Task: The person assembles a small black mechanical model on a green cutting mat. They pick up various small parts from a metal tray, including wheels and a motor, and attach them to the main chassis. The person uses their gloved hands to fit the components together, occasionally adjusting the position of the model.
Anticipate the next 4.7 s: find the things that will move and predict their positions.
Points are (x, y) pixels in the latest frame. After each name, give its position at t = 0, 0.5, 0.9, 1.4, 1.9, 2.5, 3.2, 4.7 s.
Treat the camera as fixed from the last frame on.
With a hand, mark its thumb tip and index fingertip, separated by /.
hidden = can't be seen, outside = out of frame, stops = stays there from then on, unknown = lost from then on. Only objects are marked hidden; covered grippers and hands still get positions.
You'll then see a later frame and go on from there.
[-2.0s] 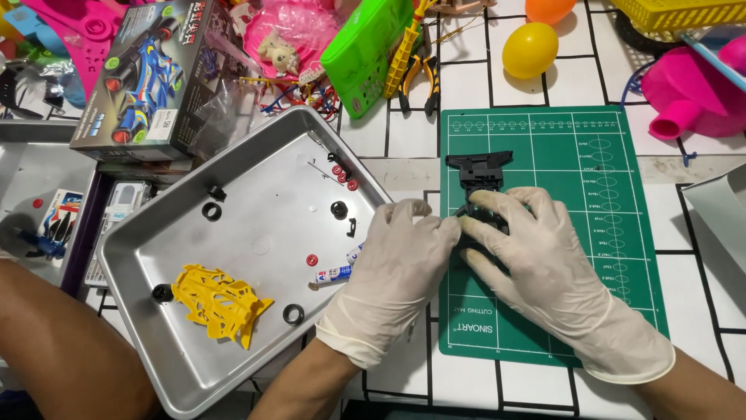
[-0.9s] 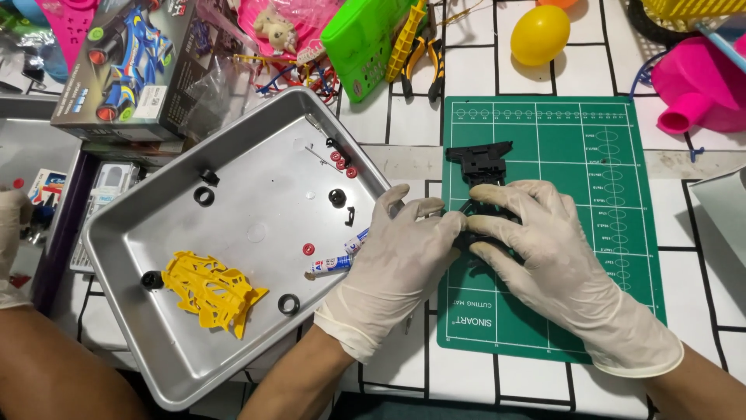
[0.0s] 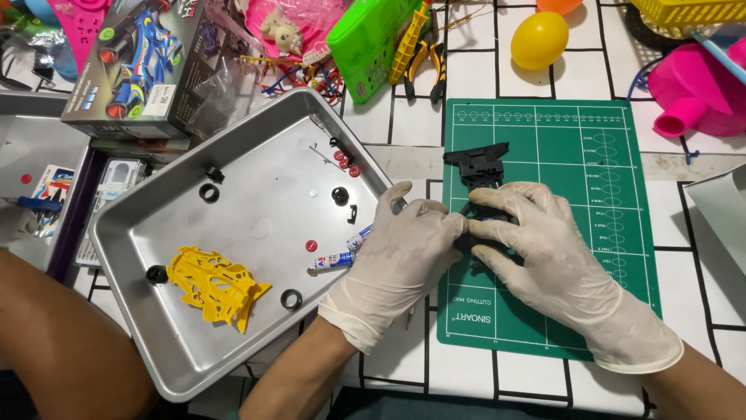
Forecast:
left hand: (453, 249)/(454, 227) (451, 246)/(454, 227) (455, 246)/(465, 217) (458, 245)/(462, 217) (457, 233)/(457, 223) (471, 253)/(463, 231) (460, 243)/(463, 227) (434, 231)/(462, 222)
right hand: (475, 247)/(465, 230) (474, 245)/(466, 229) (473, 243)/(463, 229) (474, 241)/(465, 225) (473, 240)/(465, 225) (512, 248)/(519, 198) (508, 250)/(479, 229) (501, 260)/(472, 229)

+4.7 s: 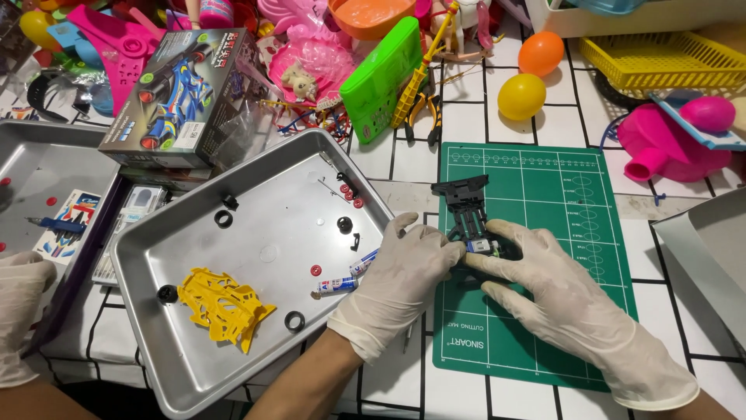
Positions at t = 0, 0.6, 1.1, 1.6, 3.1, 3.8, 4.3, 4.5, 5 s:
left hand: (429, 259)/(455, 251) (457, 265)/(463, 253) (449, 257)/(456, 260) (450, 261)/(466, 257) (465, 259)/(482, 249) (455, 253)/(471, 251) (445, 254)/(476, 244) (445, 253)/(483, 239) (453, 250)/(477, 246)
right hand: (490, 287)/(464, 258) (492, 280)/(471, 261) (471, 307)/(465, 263) (466, 292)/(474, 258) (478, 273)/(480, 248) stops

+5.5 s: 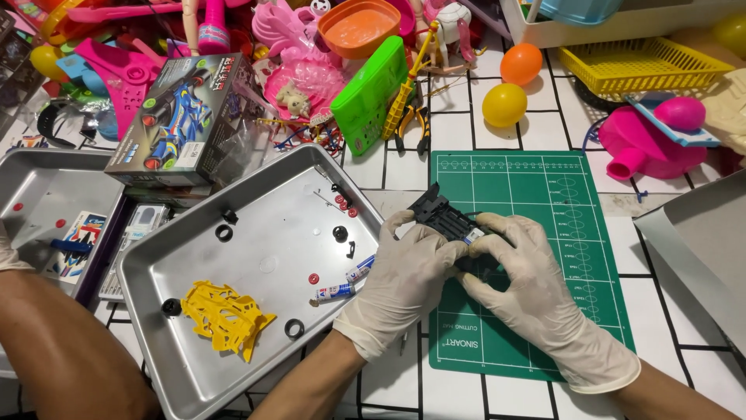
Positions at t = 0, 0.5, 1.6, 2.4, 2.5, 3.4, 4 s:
black model car chassis: (451, 224) (449, 221) (450, 223) (454, 217) (455, 217) (465, 230) (468, 231)
left hand: (447, 255)/(464, 247) (442, 249)/(463, 239) (433, 253)/(468, 239) (461, 258)/(464, 238) (460, 262)/(465, 238) (448, 277)/(436, 252) (435, 253)/(431, 279)
right hand: (462, 274)/(470, 251) (464, 274)/(468, 248) (465, 277)/(465, 251) (463, 274)/(473, 242) (464, 278)/(474, 243) (511, 257)/(496, 229) (504, 265)/(497, 246)

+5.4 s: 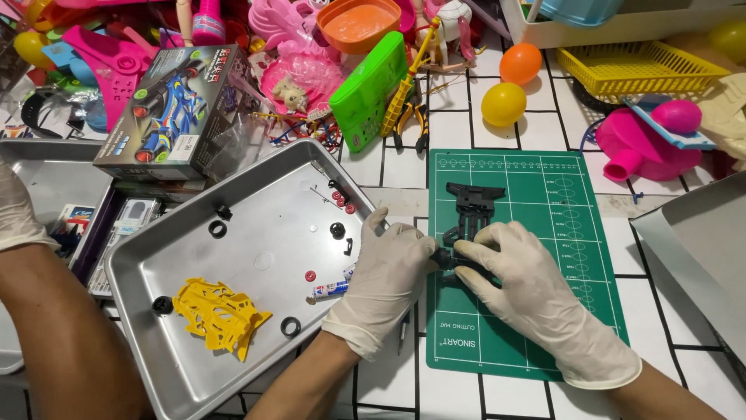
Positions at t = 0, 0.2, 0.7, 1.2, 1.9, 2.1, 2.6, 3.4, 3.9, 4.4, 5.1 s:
black model car chassis: (472, 228) (472, 228) (474, 226) (475, 224) (467, 224) (468, 223) (468, 221) (465, 221) (471, 216) (467, 216) (459, 218)
left hand: (434, 259)/(433, 250) (446, 264)/(437, 255) (448, 267)/(439, 258) (434, 262)/(441, 257) (450, 272)/(435, 258) (451, 270)/(434, 259) (452, 268)/(438, 266) (447, 262)/(437, 262) (463, 258)/(452, 238) (464, 260)/(460, 235) (462, 252)/(462, 234)
right hand: (459, 269)/(458, 242) (464, 264)/(455, 253) (463, 263)/(458, 261) (464, 261)/(460, 263) (467, 263)/(463, 260) (468, 262)/(460, 257) (463, 261)/(459, 264) (463, 258)/(457, 260) (473, 249)/(466, 238) (475, 250)/(466, 238) (471, 254)/(466, 247)

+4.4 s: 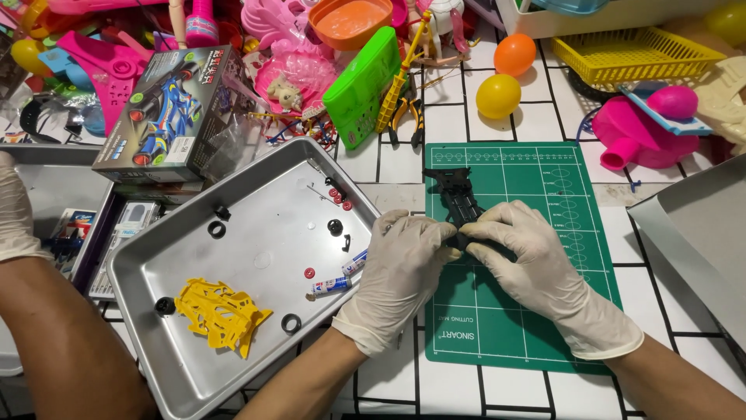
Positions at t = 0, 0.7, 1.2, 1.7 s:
left hand: (460, 254)/(455, 228) (457, 245)/(457, 227) (456, 246)/(461, 226) (457, 252)/(464, 240)
right hand: (471, 243)/(462, 232) (466, 247)/(461, 241) (468, 246)/(462, 242) (460, 262)/(463, 247)

